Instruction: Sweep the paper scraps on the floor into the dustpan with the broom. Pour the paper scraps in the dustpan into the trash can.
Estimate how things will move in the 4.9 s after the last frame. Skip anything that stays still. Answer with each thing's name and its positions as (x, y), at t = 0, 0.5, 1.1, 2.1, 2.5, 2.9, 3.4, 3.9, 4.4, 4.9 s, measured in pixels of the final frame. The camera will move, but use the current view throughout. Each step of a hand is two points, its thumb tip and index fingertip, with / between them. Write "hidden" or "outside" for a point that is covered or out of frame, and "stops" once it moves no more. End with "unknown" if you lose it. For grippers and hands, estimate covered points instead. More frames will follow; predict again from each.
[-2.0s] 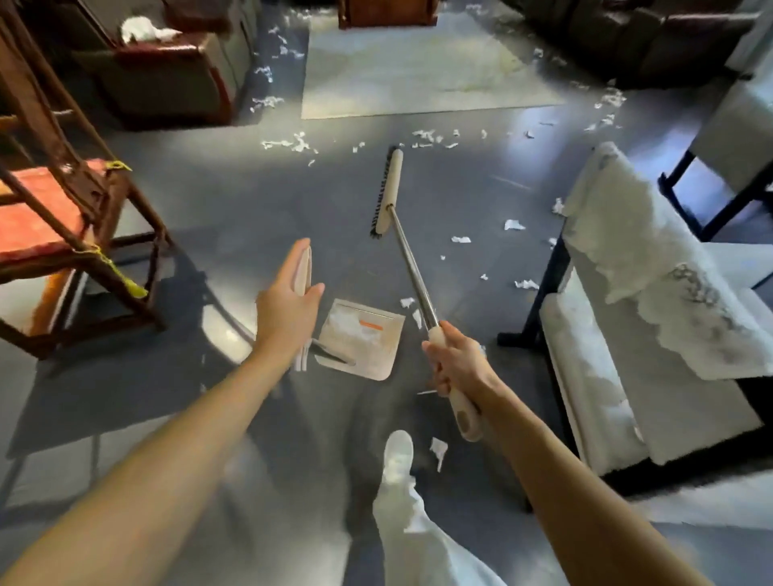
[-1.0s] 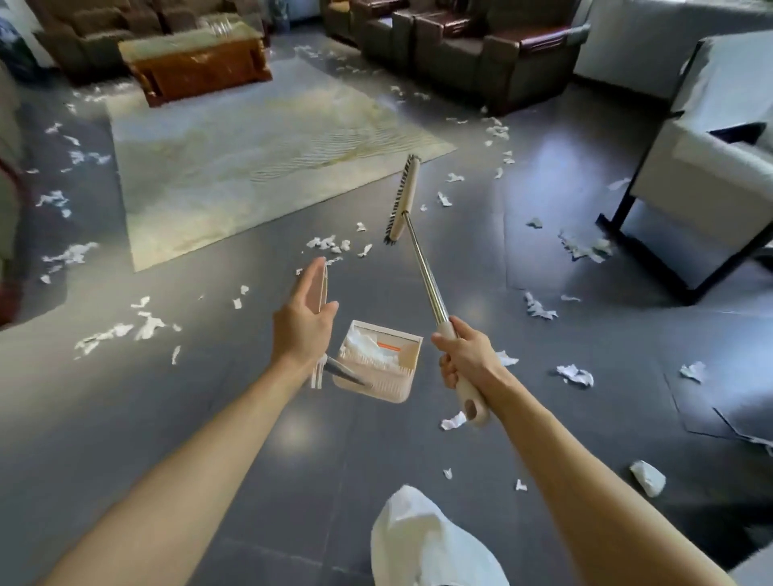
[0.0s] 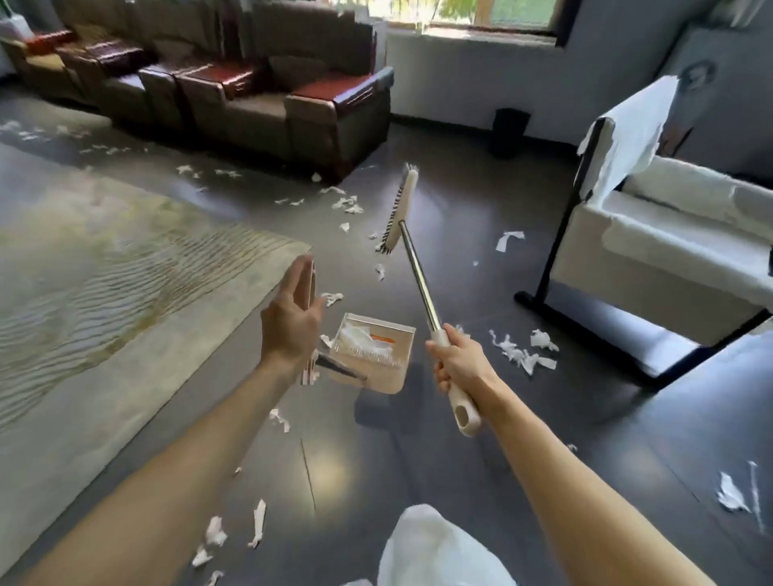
broom with metal handle: (414, 263) (436, 120) (449, 57) (494, 14) (515, 7) (527, 6) (529, 9) (529, 14) (526, 18) (528, 12)
beige long-handled dustpan: (370, 354) (400, 158) (418, 72) (467, 13) (497, 6) (503, 6) (508, 20) (510, 19) (511, 28) outside
clump of white paper scraps: (360, 340) (396, 151) (417, 67) (468, 11) (487, 7) (505, 4) (508, 17) (505, 23) hidden hidden
left hand: (323, 296)/(308, 252) (380, 122)/(375, 98) (408, 53)/(408, 36) (466, 1)/outside (494, 17)/(505, 8) (502, 25)/(512, 17) (497, 45)/(508, 42) (493, 48)/(505, 45) (490, 53)/(501, 53) (511, 9)/(520, 1)
right hand: (429, 344)/(428, 335) (437, 160)/(445, 166) (443, 82)/(449, 84) (483, 32)/(489, 33) (504, 26)/(505, 23) (513, 20)/(523, 24) stops

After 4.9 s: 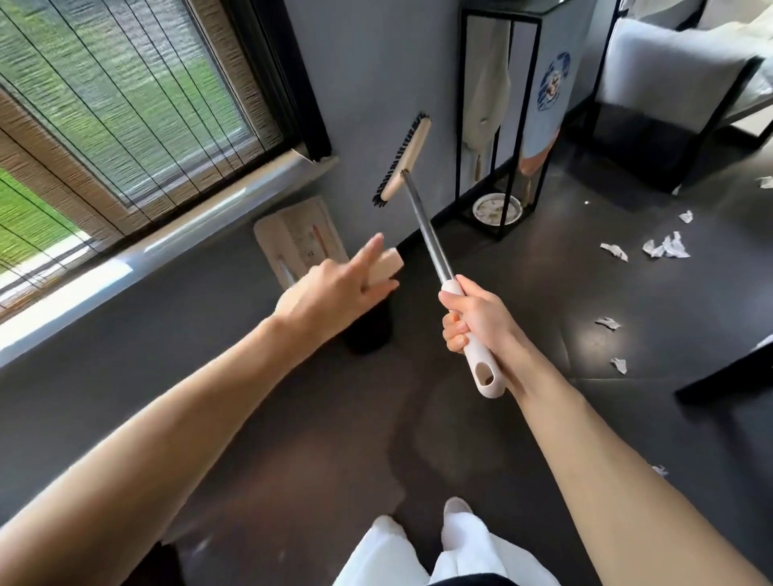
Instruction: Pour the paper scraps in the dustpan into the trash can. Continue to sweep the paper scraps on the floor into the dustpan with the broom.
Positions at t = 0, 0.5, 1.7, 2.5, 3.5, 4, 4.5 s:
broom with metal handle: (425, 226) (499, 378) hidden hidden hidden hidden hidden
beige long-handled dustpan: (300, 239) (364, 515) hidden hidden hidden hidden hidden
left hand: (396, 276)/(383, 223) (402, 371)/(434, 301) unknown
right hand: (437, 299)/(440, 277) (475, 498)/(507, 449) unknown

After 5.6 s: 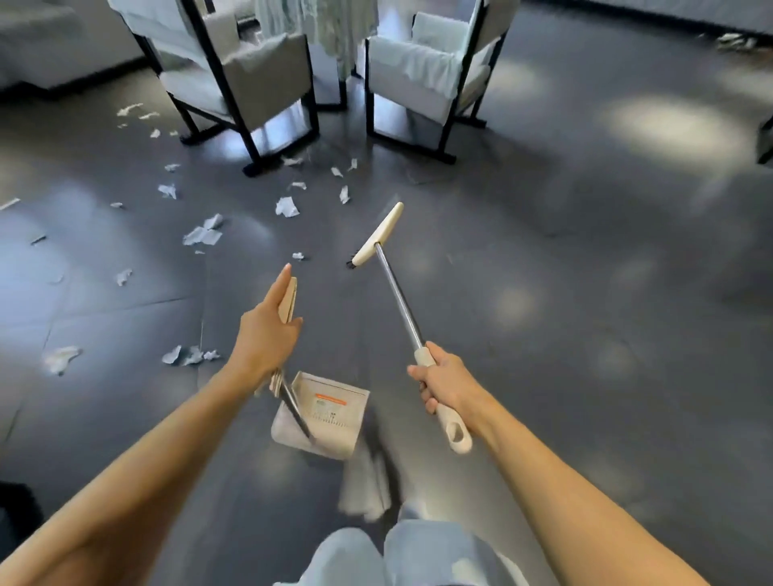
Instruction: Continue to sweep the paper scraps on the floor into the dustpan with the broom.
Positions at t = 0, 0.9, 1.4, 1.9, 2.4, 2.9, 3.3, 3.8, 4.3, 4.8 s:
broom with metal handle: (396, 290) (396, 71) (387, 50) (383, 47) (387, 53) (376, 70) (352, 57) (328, 49) (328, 60) (324, 52)
beige long-handled dustpan: (321, 416) (382, 112) (384, 66) (387, 47) (397, 44) (393, 60) (378, 55) (344, 34) (346, 35) (354, 39)
twisted white paper scrap: (292, 161) (292, 161) (292, 161) (292, 161) (292, 161) (292, 161) (292, 161) (320, 12) (323, 26) (327, 30)
left hand: (296, 313)/(284, 257) (359, 86)/(349, 63) (363, 54)/(351, 37) (372, 44)/(358, 31) (385, 53)/(372, 29) (382, 62)/(364, 51) (370, 60)/(353, 47) (339, 41)/(322, 26) (345, 47)/(328, 25) (359, 53)/(342, 26)
right hand: (412, 371)/(414, 356) (412, 98)/(410, 94) (407, 62)/(404, 66) (405, 53)/(400, 58) (411, 54)/(406, 60) (405, 69)/(400, 75) (380, 57)/(370, 63) (358, 44)/(350, 52) (351, 54)/(344, 63) (351, 48)/(346, 55)

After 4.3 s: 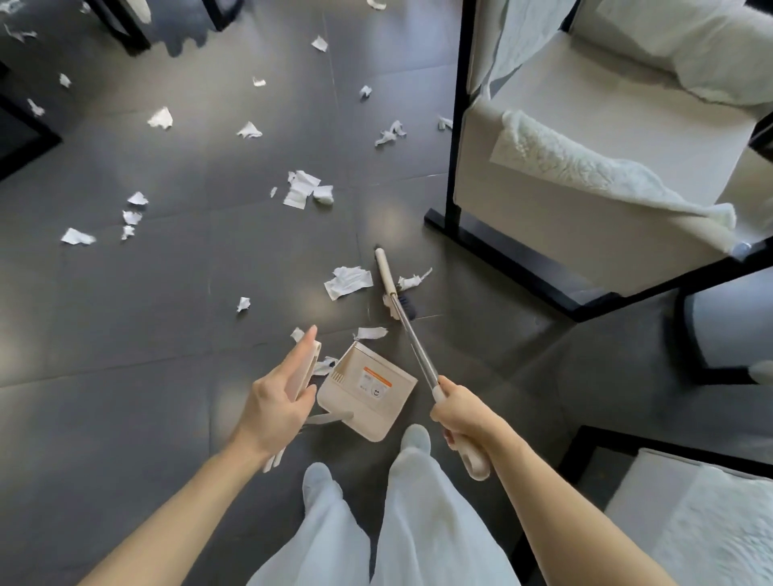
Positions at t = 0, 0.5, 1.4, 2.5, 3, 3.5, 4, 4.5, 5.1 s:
broom with metal handle: (411, 332) (435, 317) (296, 378) (249, 306) (203, 425) (106, 396) (50, 442) outside (156, 93)
beige long-handled dustpan: (367, 391) (284, 421) (154, 496) (154, 452) (159, 450) (69, 494) outside outside (73, 158)
wide white paper scrap: (348, 282) (348, 282) (348, 282) (301, 294) hidden hidden hidden hidden hidden
twisted white paper scrap: (391, 307) (345, 321) hidden hidden hidden hidden hidden hidden hidden
left hand: (311, 385)/(317, 325) (243, 431)/(232, 378) (102, 485)/(77, 427) (87, 495)/(38, 452) (82, 456)/(45, 414) outside outside outside (17, 129)/outside
right hand: (437, 406)/(430, 380) (465, 406)/(456, 387) (325, 470)/(326, 435) (298, 342)/(297, 337) (275, 439)/(267, 436) (177, 429)/(173, 396) (94, 461)/(106, 451) (50, 387)/(58, 363) (175, 141)/(177, 130)

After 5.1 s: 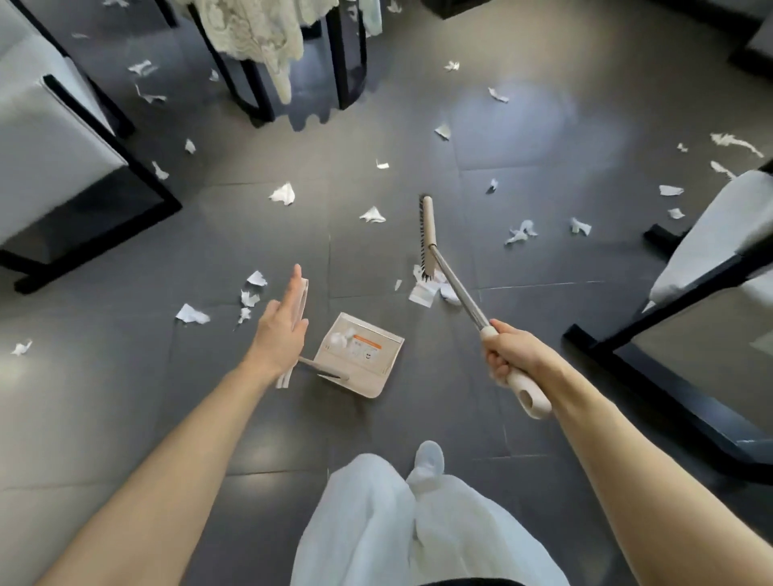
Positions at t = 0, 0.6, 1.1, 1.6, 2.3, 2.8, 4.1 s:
broom with metal handle: (457, 284) (421, 243) (357, 215) (390, 198) (359, 190) (571, 115) (563, 45)
beige long-handled dustpan: (359, 354) (337, 228) (333, 213) (321, 204) (321, 190) (499, 120) (505, 49)
cluster of white paper scraps: (430, 289) (428, 282) (391, 275) (353, 268) (352, 256) (462, 214) (457, 174)
left hand: (302, 316)/(293, 261) (303, 191)/(309, 142) (310, 170)/(318, 123) (277, 180)/(274, 128) (292, 160)/(300, 115) (478, 99)/(504, 50) (489, 19)/outside
right hand: (484, 349)/(472, 325) (410, 295)/(426, 282) (381, 264)/(380, 255) (393, 255)/(402, 239) (367, 242)/(376, 226) (546, 172)/(565, 163) (557, 76)/(566, 79)

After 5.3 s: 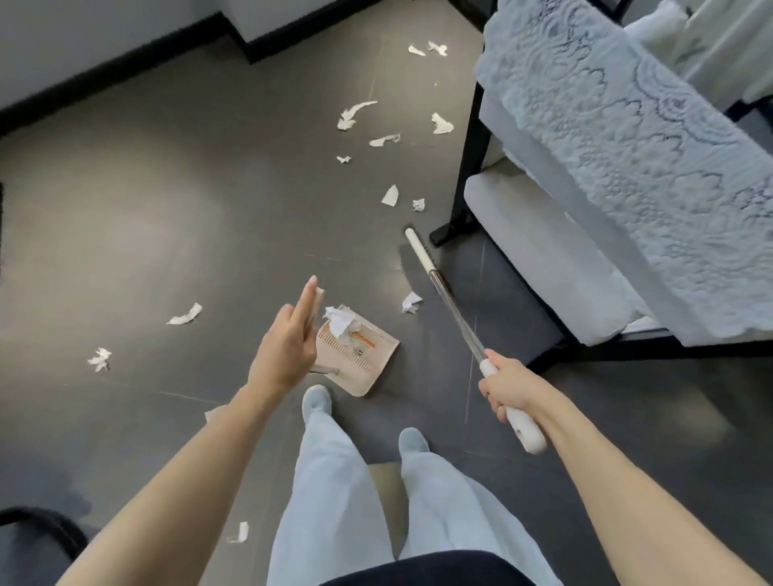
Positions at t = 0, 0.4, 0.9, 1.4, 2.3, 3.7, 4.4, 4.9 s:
broom with metal handle: (453, 308) (335, 311) (321, 170) (391, 82) (321, 44) (276, 23) outside outside
beige long-handled dustpan: (355, 350) (304, 311) (265, 176) (311, 81) (288, 41) outside outside outside
cluster of white paper scraps: (341, 321) (285, 282) (254, 153) (307, 60) (294, 18) outside outside outside
left hand: (311, 322)/(312, 276) (269, 274)/(261, 225) (226, 153)/(216, 101) (276, 51)/(279, 3) (278, 9)/outside outside outside outside
right hand: (490, 389)/(485, 346) (383, 374)/(378, 341) (341, 228)/(353, 206) (389, 128)/(404, 121) (311, 82)/(334, 83) (264, 54)/(287, 55) outside (207, 4)/(224, 11)

